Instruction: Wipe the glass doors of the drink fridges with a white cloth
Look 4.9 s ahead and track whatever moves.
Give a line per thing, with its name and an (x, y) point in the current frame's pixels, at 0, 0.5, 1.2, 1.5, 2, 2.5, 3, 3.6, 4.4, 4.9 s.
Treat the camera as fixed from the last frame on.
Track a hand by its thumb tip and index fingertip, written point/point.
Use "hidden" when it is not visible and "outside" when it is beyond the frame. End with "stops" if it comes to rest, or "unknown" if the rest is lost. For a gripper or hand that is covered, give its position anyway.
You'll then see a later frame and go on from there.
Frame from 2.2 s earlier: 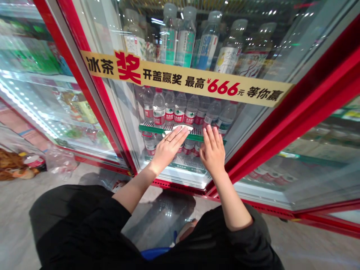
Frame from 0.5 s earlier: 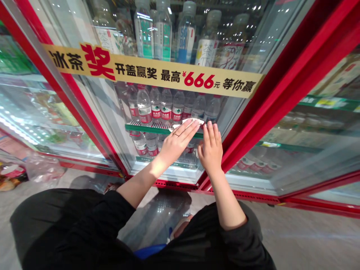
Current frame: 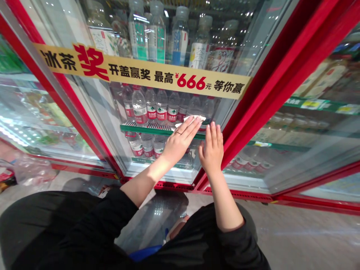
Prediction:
white cloth: (190, 122) (194, 121) (209, 123) (194, 131) (206, 133) (213, 128) (210, 133) (208, 133) (201, 141) (207, 140)
left hand: (184, 137)/(200, 123) (187, 136)/(203, 123) (204, 138)/(218, 126) (190, 143)/(207, 135) (204, 144)/(217, 137) (212, 141)/(224, 132) (208, 145)/(220, 137) (205, 145)/(218, 136) (199, 151)/(210, 145) (204, 151)/(214, 145)
right hand: (203, 143)/(206, 123) (210, 144)/(216, 125) (219, 148)/(227, 131) (220, 150)/(228, 132) (224, 150)/(234, 135) (224, 151)/(234, 134) (224, 152)/(232, 138) (222, 153)/(230, 137) stops

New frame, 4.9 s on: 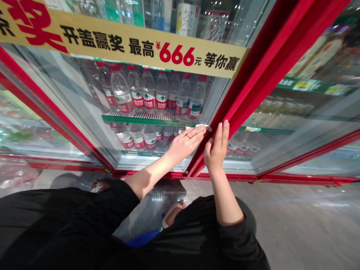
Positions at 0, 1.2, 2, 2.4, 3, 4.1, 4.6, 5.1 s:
white cloth: (199, 127) (180, 129) (172, 113) (161, 123) (154, 123) (147, 119) (146, 110) (134, 107)
left hand: (196, 139)/(205, 133) (176, 141)/(188, 132) (162, 133)/(177, 117) (157, 137)/(171, 123) (148, 136)/(162, 125) (141, 134)/(154, 122) (139, 128)/(153, 114) (129, 128)/(141, 111)
right hand: (212, 141)/(220, 124) (198, 143)/(199, 124) (191, 141)/(191, 123) (185, 136)/(182, 117) (178, 134)/(176, 114) (167, 137)/(162, 119) (166, 137)/(159, 119) (163, 139)/(155, 122)

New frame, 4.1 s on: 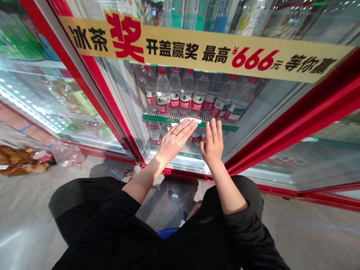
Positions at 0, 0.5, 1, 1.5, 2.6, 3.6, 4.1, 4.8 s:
white cloth: (188, 121) (191, 112) (179, 110) (177, 124) (191, 112) (178, 121) (172, 121) (159, 110)
left hand: (181, 135)/(196, 124) (182, 130)/(197, 117) (173, 129)/(186, 114) (165, 134)/(181, 125) (142, 129)/(153, 116) (136, 126)/(143, 108) (131, 130)/(136, 113) (132, 129)/(140, 113)
right hand: (205, 140)/(203, 122) (204, 140)/(202, 122) (201, 141)/(197, 125) (195, 141)/(190, 126) (191, 121)/(186, 112) (177, 133)/(171, 123) (172, 131)/(165, 124) (164, 124)/(153, 117)

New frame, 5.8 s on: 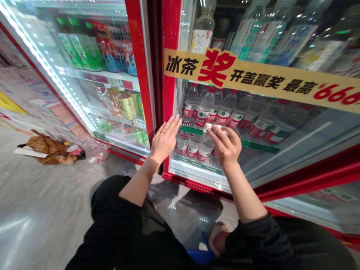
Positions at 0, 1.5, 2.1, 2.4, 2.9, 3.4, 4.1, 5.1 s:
white cloth: (209, 128) (192, 128) (183, 126) (176, 112) (178, 101) (173, 116) (167, 115) (171, 118)
left hand: (172, 134)/(181, 120) (165, 133)/(172, 120) (161, 136)/(167, 118) (159, 136)/(165, 120) (157, 138)/(164, 121) (154, 137)/(160, 122) (154, 138)/(159, 122) (156, 136)/(155, 120)
right hand: (214, 136)/(206, 128) (197, 135)/(189, 131) (187, 132)/(178, 128) (179, 121)/(172, 112) (181, 112)/(173, 102) (175, 122)/(168, 115) (168, 126)/(159, 117) (172, 129)/(163, 122)

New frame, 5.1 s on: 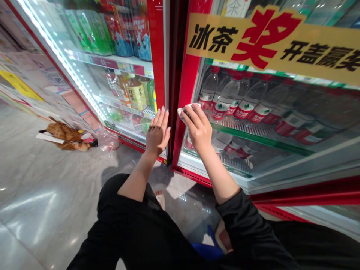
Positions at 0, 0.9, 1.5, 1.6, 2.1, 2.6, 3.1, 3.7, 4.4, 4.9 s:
white cloth: (186, 110) (184, 124) (195, 121) (196, 119) (200, 119) (203, 123) (206, 127) (210, 126) (209, 131) (216, 126)
left hand: (168, 129)/(168, 111) (168, 129)/(169, 112) (171, 130)/(173, 116) (171, 130)/(173, 117) (171, 130)/(172, 117) (174, 133)/(179, 118) (179, 135)/(186, 123) (181, 137)/(187, 124) (187, 138)/(193, 127) (191, 137)/(201, 123)
right hand: (186, 122)/(177, 114) (190, 130)/(180, 123) (194, 129)/(187, 125) (194, 127)/(186, 123) (199, 127)/(191, 124) (200, 136)/(190, 132) (203, 139)/(196, 127) (205, 139)/(201, 126) (204, 143)/(201, 130) (207, 140)/(206, 124)

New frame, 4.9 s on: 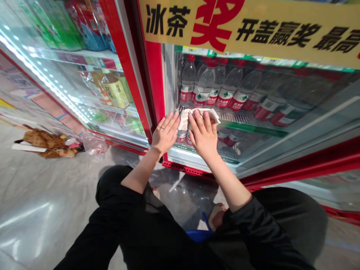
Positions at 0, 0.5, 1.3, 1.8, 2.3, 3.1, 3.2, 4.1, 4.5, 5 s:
white cloth: (197, 117) (206, 114) (202, 123) (207, 120) (208, 119) (223, 126) (226, 120) (214, 127) (220, 122) (231, 120)
left hand: (174, 130)/(182, 115) (174, 132)/(181, 116) (179, 130)/(184, 115) (184, 134)/(188, 117) (189, 135)/(189, 118) (191, 137)/(193, 119) (191, 136)/(194, 119) (193, 136)/(197, 116) (194, 137)/(198, 117) (197, 138)/(202, 117)
right hand: (190, 131)/(187, 116) (198, 128)/(198, 111) (200, 136)/(194, 122) (203, 133)/(199, 118) (203, 133)/(199, 118) (214, 137)/(212, 122) (214, 133)/(215, 116) (210, 137)/(204, 125) (211, 134)/(208, 120) (218, 133)/(221, 117)

